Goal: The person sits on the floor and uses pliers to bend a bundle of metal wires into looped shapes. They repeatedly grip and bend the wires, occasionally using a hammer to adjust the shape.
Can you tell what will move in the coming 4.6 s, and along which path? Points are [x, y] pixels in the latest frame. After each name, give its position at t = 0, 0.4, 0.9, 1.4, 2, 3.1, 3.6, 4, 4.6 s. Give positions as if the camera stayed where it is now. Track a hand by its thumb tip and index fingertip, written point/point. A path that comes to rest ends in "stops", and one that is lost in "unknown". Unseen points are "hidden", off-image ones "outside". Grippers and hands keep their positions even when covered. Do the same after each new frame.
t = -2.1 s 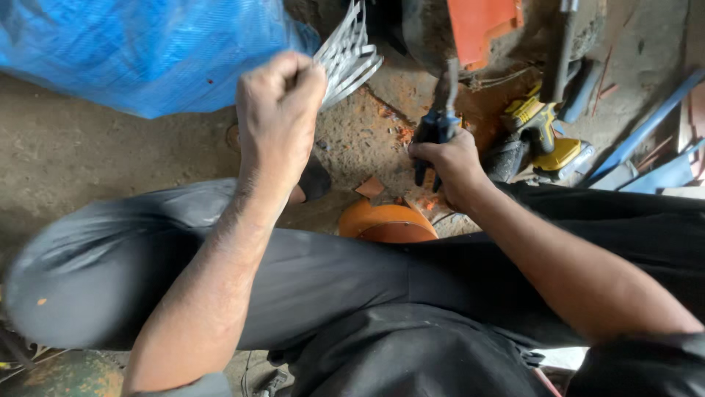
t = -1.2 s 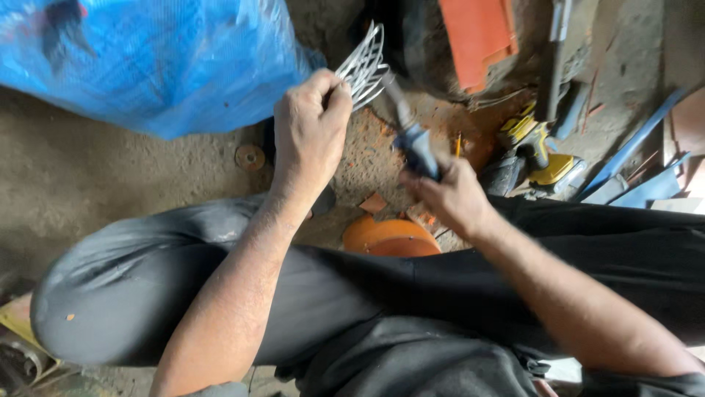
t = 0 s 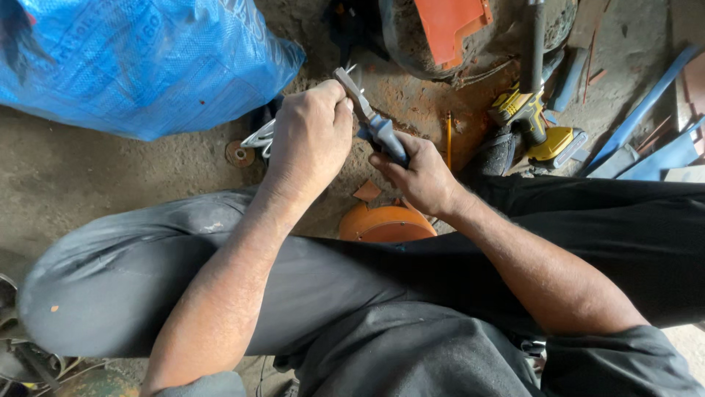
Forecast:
bundle of silver wire: [268, 135] [265, 153] [371, 179] [366, 185] [370, 183] [426, 155] stops
blue-handled pliers: [374, 121] [390, 117] [351, 108] [353, 111] [358, 134] [465, 98] stops
ball-peen hammer: [533, 39] [533, 39] [533, 39] [533, 39] [533, 39] [578, 44] [575, 46] [576, 45] [571, 39]
left hand: [349, 98]/[348, 109] [348, 124]/[344, 137] [361, 184]/[363, 183] [331, 177]/[333, 176] [332, 194]/[335, 192] outside outside outside outside
right hand: [371, 162]/[379, 161] [395, 146]/[402, 136] [363, 127]/[371, 122] [358, 128]/[362, 111] [372, 131]/[374, 121] [549, 63]/[556, 64] [546, 63]/[554, 61] [551, 62]/[557, 64] [548, 60]/[553, 58]

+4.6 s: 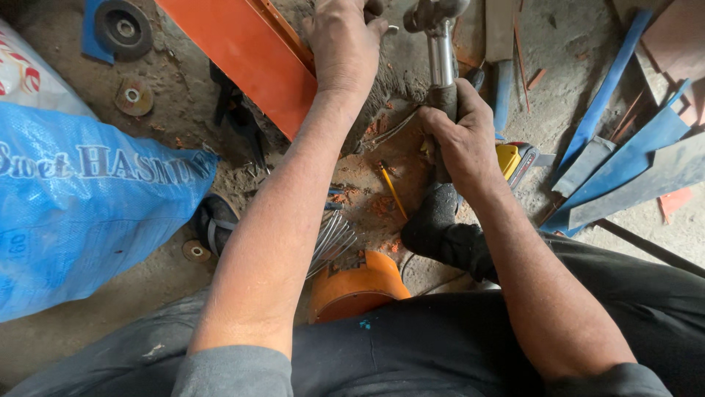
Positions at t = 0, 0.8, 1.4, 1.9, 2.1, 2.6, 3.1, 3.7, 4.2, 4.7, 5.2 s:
ball-peen hammer: [442, 83] [440, 74] [429, 76] [429, 79] [429, 78] [440, 73] [442, 79] [444, 78] [463, 62] [428, 62] [431, 57]
short piece of wire: [392, 29] [391, 21] [388, 22] [385, 27] [386, 26] [388, 23] [390, 28] [394, 28] [396, 48] [399, 76] [311, 160]
left hand: [385, 22]/[369, 6] [383, 19]/[366, 15] [374, 14]/[365, 6] [371, 17]/outside [371, 19]/[362, 16] [381, 24]/[362, 12] [382, 23]/[366, 15] [384, 30]/[362, 14] [370, 26]/[380, 16] [394, 95]/[388, 89] [305, 159]/[286, 151]
right hand: [424, 111]/[431, 104] [421, 101]/[435, 96] [416, 102]/[429, 96] [413, 103]/[427, 99] [413, 103]/[427, 105] [422, 100]/[434, 94] [423, 102]/[433, 94] [429, 109]/[440, 103] [442, 86]/[459, 79] [427, 94]/[450, 66] [315, 164]/[308, 155]

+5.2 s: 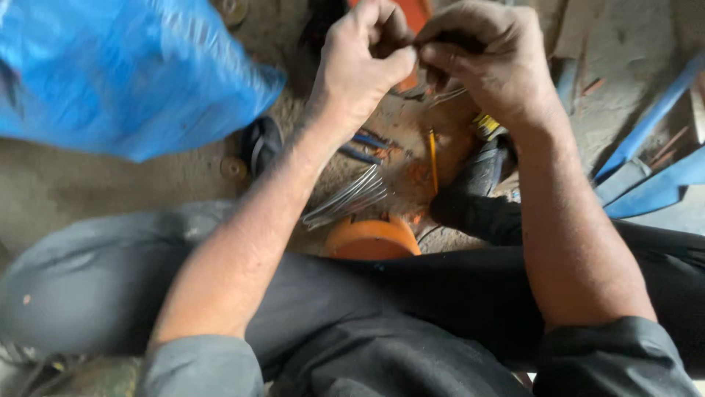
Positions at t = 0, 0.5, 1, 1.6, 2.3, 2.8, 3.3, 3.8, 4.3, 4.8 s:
bundle of silver wire: [347, 197] [347, 197] [347, 197] [347, 197] [347, 197] [347, 197] [347, 197] [353, 200] [385, 223] [394, 217]
ball-peen hammer: [515, 23] [528, 11] stops
left hand: [407, 54]/[398, 40] [297, 120]/[281, 118] [206, 78]/[197, 91] [165, 80]/[163, 82] [174, 102]/[170, 109] [309, 151]/[299, 147] [318, 227]/[311, 214] [345, 196]/[345, 195] [380, 183]/[396, 165] [369, 197]/[368, 166]
right hand: [423, 47]/[420, 37] [355, 122]/[355, 114] [327, 142]/[327, 135] [319, 136]/[320, 131] [343, 143]/[346, 140] [399, 188]/[396, 174] [423, 194]/[420, 177] [409, 190]/[402, 167] [394, 189]/[387, 176] [389, 167]/[382, 151]

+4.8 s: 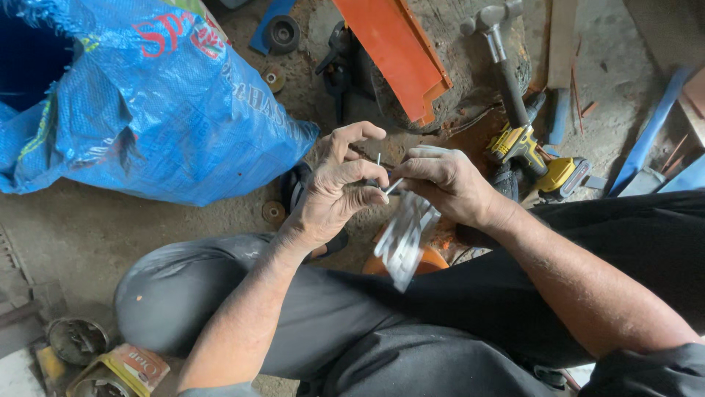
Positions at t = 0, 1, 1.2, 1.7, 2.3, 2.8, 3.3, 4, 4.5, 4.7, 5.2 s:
bundle of silver wire: [405, 232] [493, 181] [410, 142] [389, 182] [330, 139] [356, 144] [360, 151] [360, 151] [347, 156] [336, 121] [329, 116]
long orange plastic panel: [394, 53] [394, 53] [394, 53] [394, 53] [394, 53] [380, 33] [402, 42] [410, 64] [403, 123] [377, 129] [389, 112]
left hand: [388, 206]/[385, 185] [373, 166]/[364, 159] [356, 158]/[347, 133] [364, 146]/[379, 136] [343, 140]/[349, 138] [359, 145]/[366, 146] [359, 142]/[367, 143] [361, 144]/[367, 145] [348, 129]/[356, 137] [352, 128]/[368, 133] [367, 143]/[378, 136]
right hand: [399, 189]/[393, 178] [401, 163]/[426, 169] [402, 163]/[423, 178] [394, 175]/[402, 186] [413, 105]/[435, 65] [402, 90]/[431, 43] [418, 101]/[451, 59] [424, 110]/[447, 57] [424, 163]/[398, 139] [421, 200]/[381, 175] [397, 198]/[410, 128]

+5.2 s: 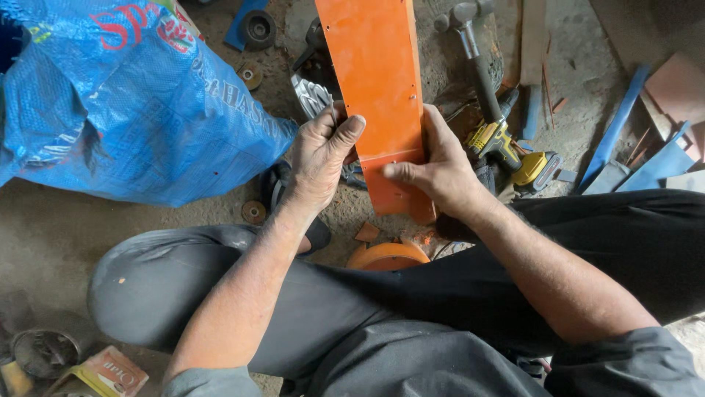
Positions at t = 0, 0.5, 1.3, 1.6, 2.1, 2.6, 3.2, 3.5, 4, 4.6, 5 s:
bundle of silver wire: [316, 101] [356, 105] [366, 156] [350, 176] [353, 176] [350, 175] [338, 156] [320, 130] [316, 128] [324, 129] [349, 168]
long orange plastic panel: [377, 88] [394, 80] [363, 110] [340, 111] [330, 113] [326, 111] [332, 104] [326, 102] [324, 105] [329, 112] [345, 111]
left hand: [355, 121]/[365, 116] [394, 150]/[393, 124] [393, 154]/[389, 133] [382, 151]/[371, 104] [383, 145]/[382, 127] [381, 136]/[374, 123] [378, 138]/[371, 115] [382, 137]/[365, 107] [381, 133]/[363, 111] [375, 133]/[372, 120] [378, 134]/[376, 121]
right hand: [385, 174]/[396, 109] [374, 168]/[427, 87] [389, 199]/[387, 112] [386, 203]/[373, 131] [384, 197]/[375, 140] [379, 182]/[377, 124] [396, 169]/[379, 128] [401, 162]/[374, 132] [399, 160]/[377, 130] [373, 195]/[379, 126] [387, 186]/[381, 126]

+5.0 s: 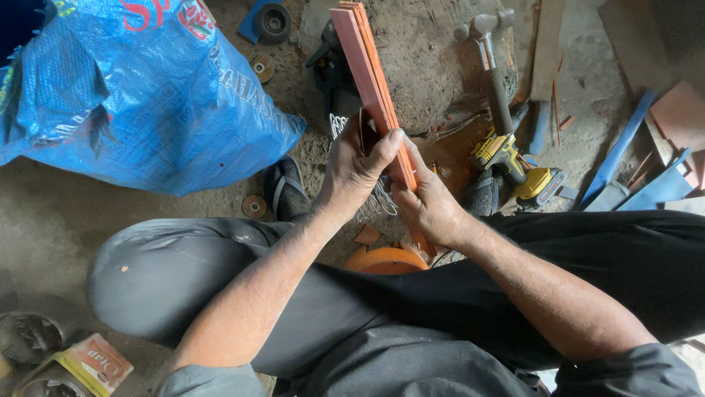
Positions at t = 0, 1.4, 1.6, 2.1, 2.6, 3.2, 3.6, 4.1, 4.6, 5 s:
bundle of silver wire: [361, 171] [376, 133] [335, 162] [301, 184] [298, 186] [297, 187] [297, 187] [298, 189] [295, 188] [293, 191]
long orange plastic panel: [380, 116] [403, 118] [402, 120] [402, 125] stops
left hand: [396, 140]/[391, 125] [397, 146]/[400, 149] [397, 146]/[403, 144] [394, 146]/[399, 152] [395, 145]/[400, 152] [394, 145]/[402, 150] [394, 145]/[400, 153] [391, 145]/[398, 151] stops
right hand: [395, 191]/[394, 131] [417, 168]/[414, 101] [415, 169]/[412, 104] [417, 172]/[408, 104] [414, 168]/[406, 104] [413, 165]/[407, 105] [412, 166]/[406, 106] stops

